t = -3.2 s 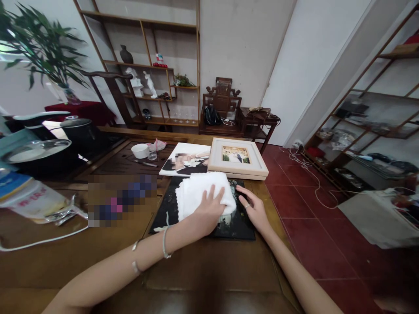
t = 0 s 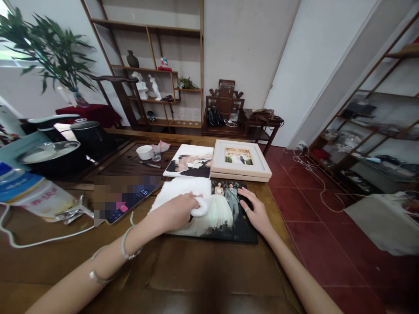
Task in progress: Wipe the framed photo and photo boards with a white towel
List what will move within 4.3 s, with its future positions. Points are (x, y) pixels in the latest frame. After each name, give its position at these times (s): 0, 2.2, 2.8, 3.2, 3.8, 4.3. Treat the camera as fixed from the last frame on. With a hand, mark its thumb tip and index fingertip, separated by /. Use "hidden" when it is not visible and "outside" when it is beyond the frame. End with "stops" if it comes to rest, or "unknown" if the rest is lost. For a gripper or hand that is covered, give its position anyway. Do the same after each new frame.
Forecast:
folded white towel: (183, 199) (182, 205) (186, 200) (188, 197) (204, 212) (213, 239)
left hand: (184, 213)/(193, 219) (168, 210)/(183, 214) unknown

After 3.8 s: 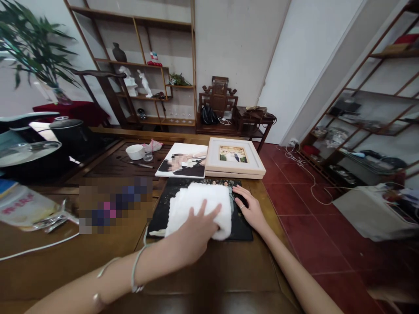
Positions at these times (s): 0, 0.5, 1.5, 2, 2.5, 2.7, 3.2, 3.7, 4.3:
folded white towel: (200, 211) (209, 239) (209, 223) (222, 204) (211, 203) (219, 193) (199, 191) (206, 235) (200, 217)
left hand: (201, 239)/(217, 231) (216, 275)/(226, 264) (222, 252)/(228, 242) (236, 231)/(240, 223) (227, 210)/(231, 207) (236, 191)/(240, 189) (202, 208)/(216, 202) (219, 263)/(225, 260) (205, 248)/(218, 238)
right hand: (237, 198)/(232, 190) (237, 198)/(233, 190) (237, 198)/(233, 190) (247, 191)/(243, 182) (237, 199)/(231, 191) stops

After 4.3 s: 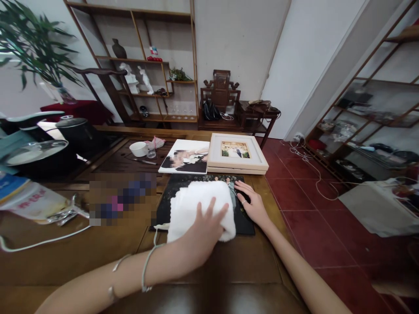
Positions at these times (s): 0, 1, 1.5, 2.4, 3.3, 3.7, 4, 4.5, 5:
folded white towel: (202, 212) (204, 217) (200, 209) (200, 226) (191, 239) (191, 188) (181, 204) (186, 189) (177, 239)
left hand: (208, 241)/(220, 232) (201, 246)/(216, 242) (200, 242)/(215, 233) (195, 256)/(212, 253) (185, 276)/(203, 272) (189, 205)/(205, 204) (178, 229)/(197, 226) (181, 207)/(199, 207) (163, 267)/(184, 267)

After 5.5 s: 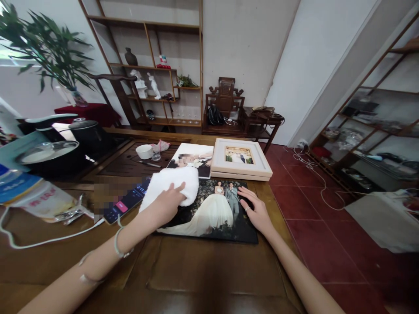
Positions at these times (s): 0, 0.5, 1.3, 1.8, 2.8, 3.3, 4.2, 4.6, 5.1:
folded white towel: (170, 190) (181, 216) (198, 229) (202, 201) (213, 230) (221, 202) (224, 189) (209, 189) (211, 226)
left hand: (167, 205)/(184, 202) (168, 247)/(187, 250) (191, 264)/(210, 259) (206, 225)/(219, 222) (225, 263)/(230, 250) (233, 225)/(239, 222) (226, 202)/(241, 204) (211, 203)/(225, 204) (215, 255)/(230, 250)

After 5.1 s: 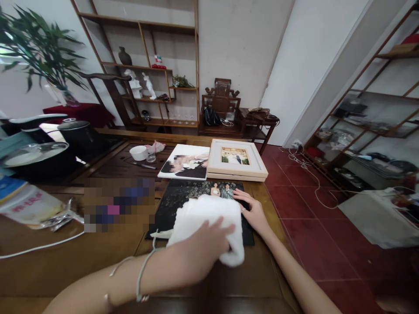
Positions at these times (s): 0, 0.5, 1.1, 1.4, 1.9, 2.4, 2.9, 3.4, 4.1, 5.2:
folded white towel: (207, 229) (191, 233) (190, 197) (185, 236) (184, 222) (183, 208) (175, 226) (176, 203) (195, 196) (209, 234)
left hand: (211, 257)/(226, 252) (194, 267)/(211, 261) (193, 222)/(205, 217) (182, 273)/(197, 267) unknown

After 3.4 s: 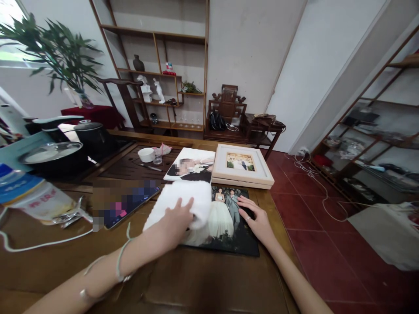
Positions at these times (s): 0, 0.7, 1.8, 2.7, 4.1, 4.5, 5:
folded white towel: (181, 207) (199, 201) (213, 241) (208, 206) (207, 209) (204, 230) (217, 211)
left hand: (172, 223)/(189, 218) (199, 222)/(217, 219) (219, 276)/(233, 261) (211, 215)/(221, 221) (207, 222)/(221, 219) (216, 255)/(225, 249) (232, 234)/(234, 232)
right hand: (240, 209)/(236, 204) (240, 209)/(236, 204) (240, 209)/(234, 199) (241, 208)/(236, 202) (241, 209)/(235, 202) (241, 208)/(235, 202) (248, 203)/(243, 194)

